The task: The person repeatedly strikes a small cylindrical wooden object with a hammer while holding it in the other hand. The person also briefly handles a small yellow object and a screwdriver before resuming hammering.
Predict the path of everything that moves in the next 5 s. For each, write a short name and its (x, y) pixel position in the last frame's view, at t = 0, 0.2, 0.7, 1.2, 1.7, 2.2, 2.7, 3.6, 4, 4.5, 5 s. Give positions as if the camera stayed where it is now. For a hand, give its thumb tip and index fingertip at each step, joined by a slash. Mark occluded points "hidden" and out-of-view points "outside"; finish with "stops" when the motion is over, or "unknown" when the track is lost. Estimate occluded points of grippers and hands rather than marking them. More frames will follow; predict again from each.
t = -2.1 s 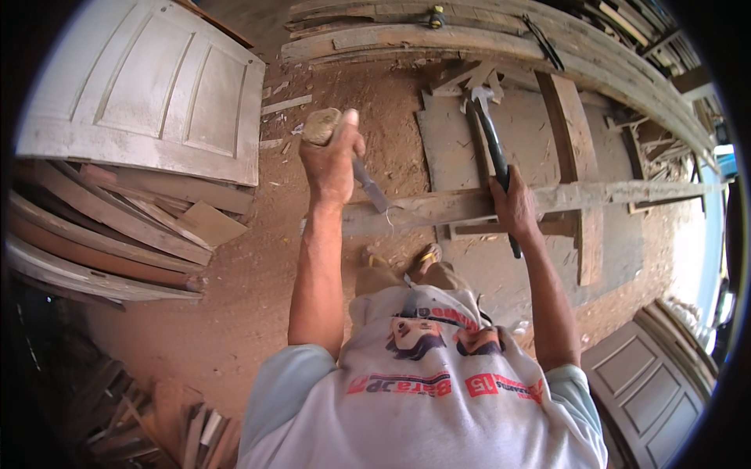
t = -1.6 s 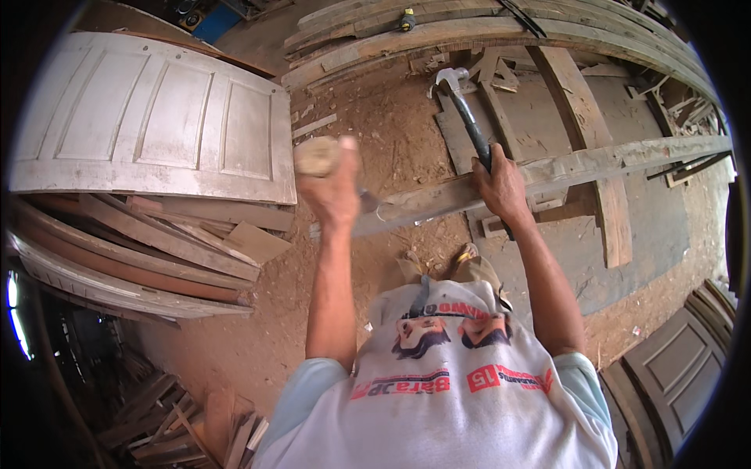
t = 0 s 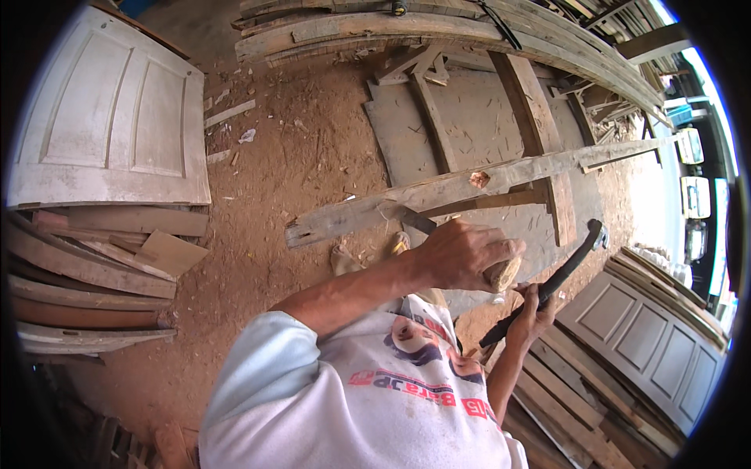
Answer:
claw hammer with black handle: (556, 279) (557, 267) (621, 318) (607, 366) (609, 371) (632, 408) (521, 294) (524, 258) (518, 213) (503, 193) (497, 186)
chisel with round wooden handle: (455, 244) (455, 239) (456, 225) (452, 224) (455, 226) (455, 227) (453, 232) (362, 139) (318, 198) (320, 230) (319, 249)
left hand: (495, 288)/(520, 246) (497, 283)/(519, 240) (495, 256)/(505, 220) (484, 253)/(498, 216) (488, 251)/(499, 228) (489, 250)/(498, 231) (494, 253)/(495, 239) (422, 146)/(390, 98) (291, 167)/(291, 162) (290, 211)/(275, 205) (310, 236)/(294, 229)
right hand: (536, 287)/(533, 286) (535, 276)/(534, 277) (571, 308)/(571, 310) (555, 337)/(553, 339) (581, 332)/(575, 339) (637, 375)/(627, 377) (494, 313)/(495, 322) (505, 274)/(503, 284) (506, 230)/(509, 238) (500, 219)/(503, 225) (494, 213)/(499, 218)

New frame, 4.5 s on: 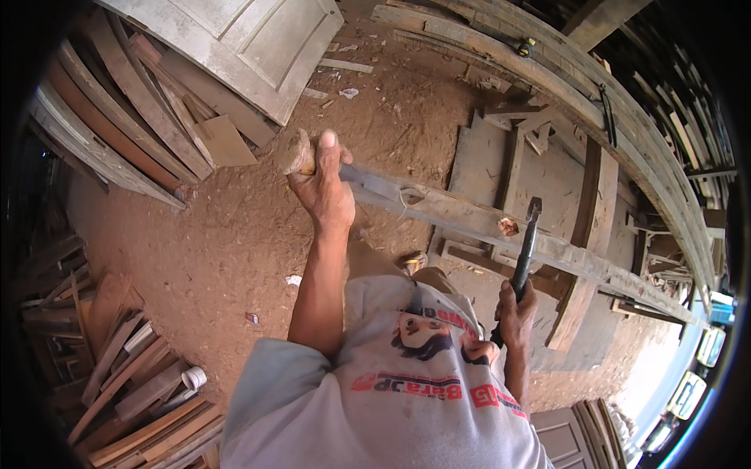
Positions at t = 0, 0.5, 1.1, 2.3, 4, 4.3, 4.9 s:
claw hammer with black handle: (523, 260) (522, 250) (506, 251) (503, 242) hidden hidden (558, 202)
chisel with round wooden handle: (343, 171) (331, 184) (337, 206) (346, 207) (375, 176) (339, 215) (336, 240)
left hand: (329, 139)/(322, 131) (330, 167)/(324, 157) (354, 190)/(344, 187) (359, 180)/(351, 182) (397, 152)/(388, 163) (349, 188)/(344, 192) (329, 218)/(332, 209)
right hand: (506, 281)/(507, 290) (505, 272)/(507, 281) (492, 270)/(497, 279) (495, 265)/(506, 267) unknown

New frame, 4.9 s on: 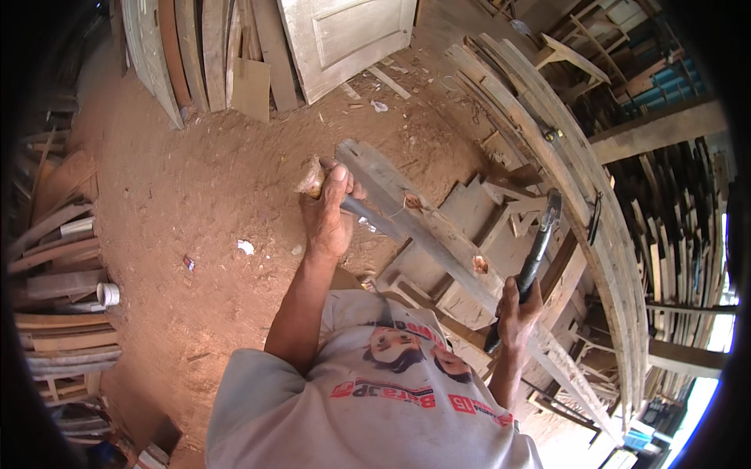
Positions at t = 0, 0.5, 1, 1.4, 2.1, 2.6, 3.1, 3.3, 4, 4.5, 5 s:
claw hammer with black handle: (534, 258) (509, 268) (507, 269) (503, 268) (511, 266) (505, 265) (504, 266) (503, 264) (490, 166) (476, 163) (474, 167)
chisel with round wooden handle: (343, 199) (403, 197) (321, 203) (377, 169) (380, 154) (378, 156) (384, 159) (386, 159) (409, 144) stops
left hand: (350, 176)/(352, 172) (415, 203)/(402, 185) (346, 207)/(330, 197) (389, 140)/(382, 150) (396, 138)/(386, 130) (398, 139)/(391, 142) (402, 140)/(397, 148) (410, 147)/(402, 148) (439, 149)/(427, 143) (438, 145)/(424, 142) (433, 154)/(420, 150)
right hand: (511, 278)/(511, 286) (493, 283)/(495, 294) (493, 282)/(495, 292) (491, 281)/(493, 290) (498, 278)/(495, 291) (494, 279)/(494, 290) (493, 277)/(494, 290) (492, 276)/(493, 287) (513, 209)/(526, 205) (499, 201)/(511, 196) (510, 198)/(514, 192)

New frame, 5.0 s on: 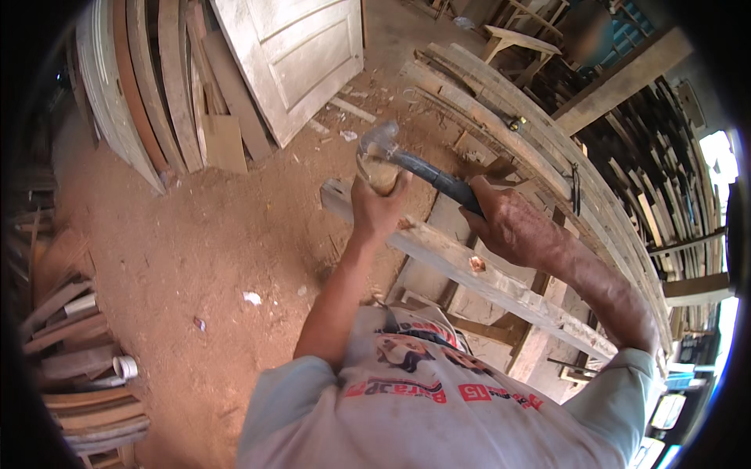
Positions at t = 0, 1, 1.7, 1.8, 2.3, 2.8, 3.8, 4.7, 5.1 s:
claw hammer with black handle: (444, 182) (479, 220) (493, 242) (489, 241) (492, 243) (498, 247) stops
chisel with round wooden handle: (381, 178) (363, 199) (321, 231) (314, 214) (383, 215) (391, 221) (378, 234) (373, 234) (378, 247)
left hand: (405, 178)/(393, 177) (391, 188)/(368, 175) (292, 207)/(294, 200) (341, 205)/(333, 194) (381, 223)/(385, 206) (389, 228)/(394, 207) (377, 251)/(385, 232) (365, 247)/(388, 225) (371, 267)/(392, 244)
right hand: (481, 200)/(483, 193) (476, 239)/(486, 243) (483, 253)/(487, 262) (482, 253)/(487, 262) (483, 252)/(486, 263) (488, 251)/(491, 267) (484, 249)/(485, 259) (489, 247)/(485, 260) (491, 246)/(486, 261)

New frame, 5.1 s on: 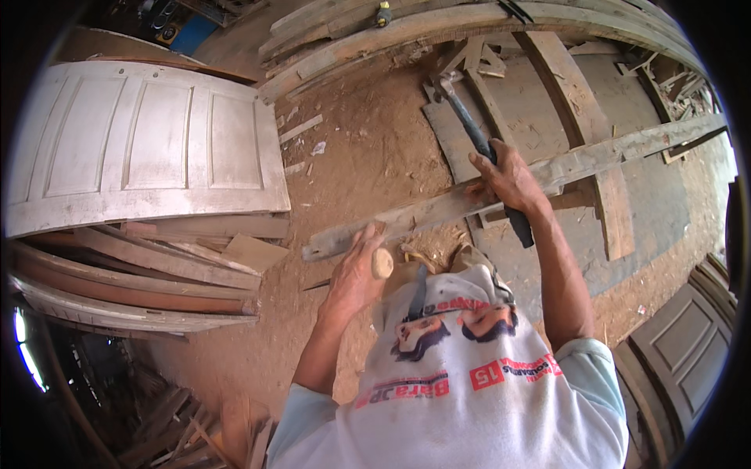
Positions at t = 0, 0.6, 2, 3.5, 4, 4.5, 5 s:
claw hammer with black handle: (482, 143) (486, 146) (494, 145) (475, 264) (491, 252) (512, 243) (510, 241)
chisel with round wooden handle: (379, 258) (381, 273) (293, 208) (343, 227) (347, 151) (402, 43) (416, 2)
left hand: (390, 277)/(387, 245) (388, 289)/(387, 259) (328, 199)/(312, 186) (368, 237)/(368, 204) (382, 174)/(377, 137) (436, 87)/(429, 65) (439, 30)/(434, 8)
right hand: (475, 154)/(489, 165) (476, 153)/(490, 166) (484, 150)/(496, 169) (456, 274)/(462, 288) (475, 266)/(484, 277) (496, 260)/(500, 268) (496, 251)/(499, 266)

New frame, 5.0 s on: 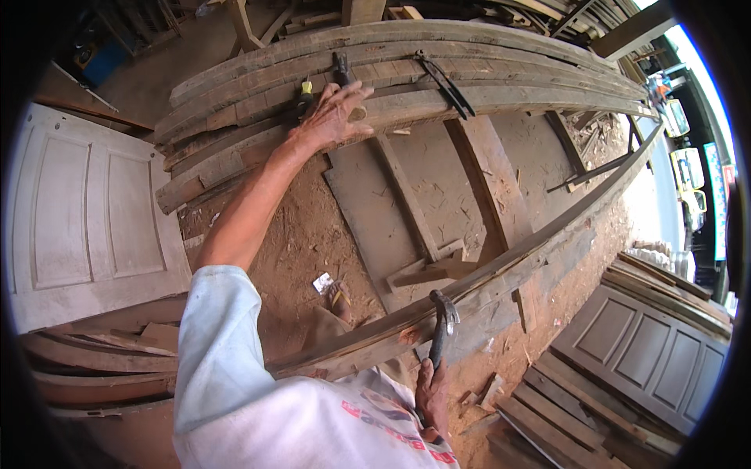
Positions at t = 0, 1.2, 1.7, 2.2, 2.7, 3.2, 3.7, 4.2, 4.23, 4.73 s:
claw hammer with black handle: (438, 346) (452, 335) (474, 361) (434, 360) (386, 433) (372, 444) (358, 445) (415, 416) (417, 414) (453, 397)
black and yellow screwdriver: (304, 96) (271, 366) (263, 412) (286, 431) (321, 402) (307, 403) (290, 409) (263, 400) (263, 394) (288, 348)
left hand: (365, 121)/(363, 90) (280, 400)/(267, 337) (275, 450)/(257, 388) (277, 457)/(297, 423) (330, 416)/(318, 404) (311, 406)/(302, 405) (302, 413)/(292, 409) (284, 417)/(272, 401) (281, 409)/(270, 393) (292, 345)/(287, 342)
right hand: (428, 360)/(430, 366) (444, 354)/(444, 358) (450, 377)/(449, 372) (421, 373)/(425, 379) (379, 460)/(389, 441) (368, 465)/(383, 456) (356, 461)/(372, 452) (406, 434)/(406, 431) (407, 433)/(407, 429) (442, 411)/(441, 412)

